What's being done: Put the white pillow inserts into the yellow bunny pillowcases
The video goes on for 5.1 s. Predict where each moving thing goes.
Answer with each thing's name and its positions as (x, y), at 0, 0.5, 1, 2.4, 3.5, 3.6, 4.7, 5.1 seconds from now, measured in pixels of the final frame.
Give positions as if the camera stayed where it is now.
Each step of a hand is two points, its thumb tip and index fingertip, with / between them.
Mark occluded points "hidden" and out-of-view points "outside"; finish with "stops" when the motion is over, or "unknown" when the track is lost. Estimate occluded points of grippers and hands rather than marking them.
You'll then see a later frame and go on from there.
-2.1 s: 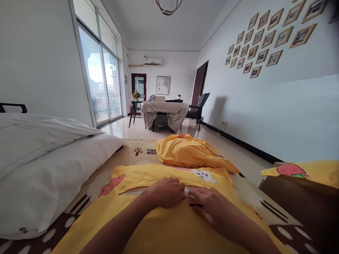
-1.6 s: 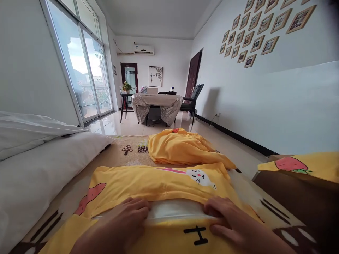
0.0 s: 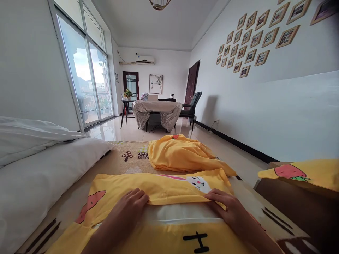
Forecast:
yellow bunny pillowcase with pillow inside: (164, 224) (165, 223) (166, 217) (168, 227) (135, 241) (134, 240) outside outside
left hand: (143, 203)/(147, 211) (144, 192)/(140, 203) (147, 220)/(139, 228) (140, 215)/(136, 225) (93, 224)/(92, 226) (93, 222)/(93, 224) (77, 226)/(72, 232) (78, 224)/(72, 229)
right hand: (205, 199)/(202, 203) (208, 197)/(215, 210) (209, 213)/(216, 221) (236, 220)/(234, 229) unknown

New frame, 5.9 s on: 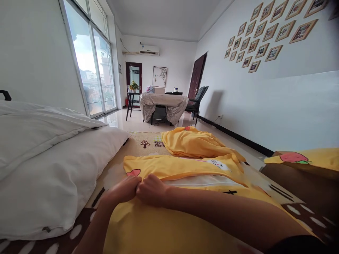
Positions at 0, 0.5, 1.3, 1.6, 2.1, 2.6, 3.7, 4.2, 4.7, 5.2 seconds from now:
yellow bunny pillowcase with pillow inside: (177, 215) (177, 215) (178, 213) (177, 212) (177, 212) (177, 210) (177, 206) (176, 204) (179, 201) (186, 200)
left hand: (135, 189)/(135, 191) (134, 190)/(134, 192) (139, 185)/(133, 188) (137, 185)/(133, 188) (137, 183)/(136, 185) (139, 183)/(136, 188) (152, 178)/(155, 183) (154, 175)/(155, 181) (158, 175)/(157, 186) (160, 175)/(157, 188)
right hand: (142, 192)/(144, 196) (143, 193)/(146, 197) (149, 193)/(150, 194) (141, 190)/(143, 190) (144, 188)/(141, 185) (143, 191)/(143, 188) (164, 181)/(162, 185) (168, 182)/(167, 184) (191, 182)/(191, 189) (210, 176)/(210, 182)

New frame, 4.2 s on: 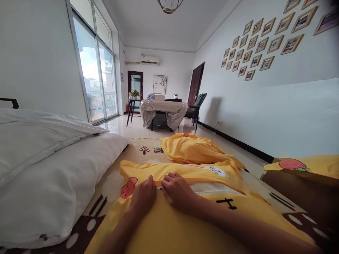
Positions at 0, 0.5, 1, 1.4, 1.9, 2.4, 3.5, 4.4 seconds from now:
yellow bunny pillowcase with pillow inside: (172, 212) (175, 208) (183, 207) (185, 207) (192, 207) (204, 204) (206, 199) (205, 198)
left hand: (151, 181)/(153, 187) (156, 182)/(155, 193) (157, 181)/(154, 194) (157, 182)/(154, 194) (158, 183)/(156, 196) (164, 189)/(161, 200) (231, 183)/(225, 190) (245, 193)/(247, 196)
right hand: (165, 188)/(164, 191) (188, 189)/(188, 196) (206, 183)/(206, 189) (214, 183)/(214, 190) (223, 183)/(225, 190) (235, 186)/(239, 191) (241, 185)/(243, 192) (250, 186)/(256, 194)

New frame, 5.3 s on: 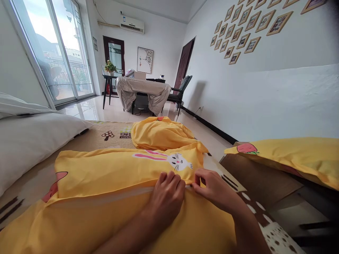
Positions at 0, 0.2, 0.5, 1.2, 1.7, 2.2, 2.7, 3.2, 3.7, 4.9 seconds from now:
yellow bunny pillowcase with pillow inside: (135, 198) (135, 198) (135, 199) (135, 198) (134, 199) (136, 198) (143, 208) (140, 215) (131, 229) (133, 234)
left hand: (180, 186)/(181, 192) (180, 186)/(181, 192) (180, 187)/(181, 193) (180, 186)/(181, 193) (180, 188)/(181, 194) (179, 187)/(185, 184) (162, 188)/(163, 189) (92, 193)/(87, 200) (49, 210)/(53, 215) (51, 211)/(50, 217)
right hand: (194, 182)/(199, 187) (198, 184)/(200, 187) (200, 183)/(200, 188) (196, 186)/(198, 193) (197, 185)/(197, 191) (197, 183)/(198, 188) (197, 186)/(197, 190) (177, 189)/(178, 192) (193, 191)/(193, 195) (203, 197)/(198, 201)

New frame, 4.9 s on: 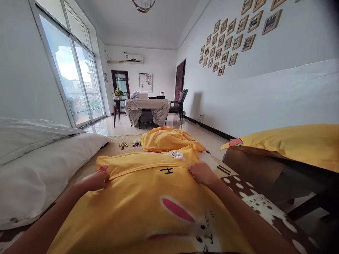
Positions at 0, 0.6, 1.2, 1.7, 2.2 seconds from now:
yellow bunny pillowcase with pillow inside: (151, 192) (154, 190) (144, 195) (144, 194) (147, 195)
left hand: (105, 181)/(105, 185) (151, 163)/(150, 159) (109, 175)/(110, 171) (105, 176)/(106, 174) unknown
right hand: (193, 170)/(191, 174) (154, 163)/(156, 158) (164, 164)/(166, 159) (165, 164)/(165, 159) (188, 169)/(187, 163)

